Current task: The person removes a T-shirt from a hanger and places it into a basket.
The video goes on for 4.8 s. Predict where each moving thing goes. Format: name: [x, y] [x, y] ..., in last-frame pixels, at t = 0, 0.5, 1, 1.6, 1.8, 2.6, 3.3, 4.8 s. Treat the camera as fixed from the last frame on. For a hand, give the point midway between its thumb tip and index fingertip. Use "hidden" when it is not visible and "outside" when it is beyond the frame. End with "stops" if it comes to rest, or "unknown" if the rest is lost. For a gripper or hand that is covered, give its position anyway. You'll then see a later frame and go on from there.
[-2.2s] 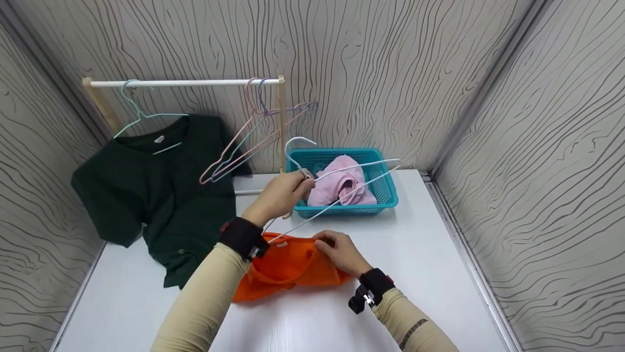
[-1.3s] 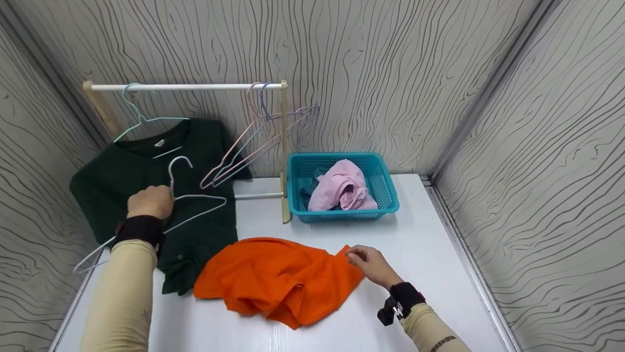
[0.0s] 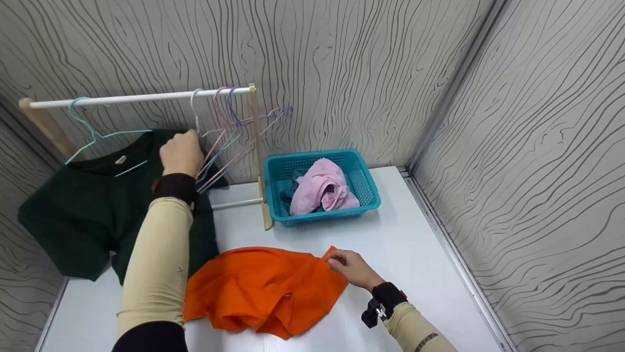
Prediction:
orange T-shirt: [266, 289] [262, 291] [265, 291] [277, 290] [295, 267] [313, 177] [319, 184] [321, 186]
left hand: [201, 154] [228, 200] [237, 264] [236, 270] [232, 269] [227, 272] [227, 277] unknown
right hand: [333, 270] [298, 272] [278, 298] [314, 274] [321, 246] [337, 172] [355, 199] [330, 266]

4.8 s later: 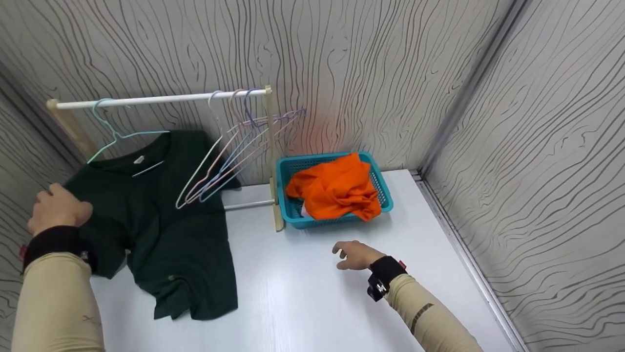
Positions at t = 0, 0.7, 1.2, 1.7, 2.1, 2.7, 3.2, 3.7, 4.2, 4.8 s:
dark green T-shirt: hidden [162, 214] [167, 216] [157, 214] [154, 240] [161, 268] [208, 263] [273, 265] [286, 269] [286, 273]
mint green wire hanger: [121, 143] [124, 143] [134, 144] [124, 129] [121, 184] [169, 230] [235, 221] [298, 193] [303, 204] [291, 214]
right hand: [343, 269] [345, 276] [337, 277] [337, 280] [335, 284] [330, 283] [320, 251] [345, 220] [349, 223] [359, 223]

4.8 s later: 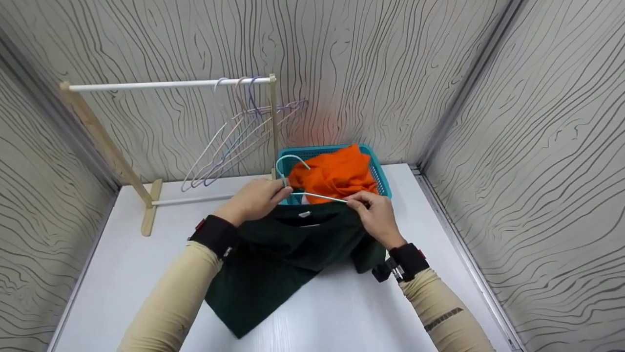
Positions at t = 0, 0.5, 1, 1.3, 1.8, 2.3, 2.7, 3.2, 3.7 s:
dark green T-shirt: [285, 254] [282, 255] [280, 269] [277, 270] [270, 269] stops
mint green wire hanger: [291, 198] [287, 199] [313, 188] [313, 189] [228, 214] [138, 222] [131, 158] [178, 119] [198, 132]
left hand: [295, 203] [281, 205] [307, 194] [308, 192] [236, 213] [152, 218] [142, 165] [178, 119] [192, 140]
right hand: [357, 209] [364, 216] [329, 234] [323, 245] [346, 250] [345, 250] [345, 249] [346, 250] [340, 258]

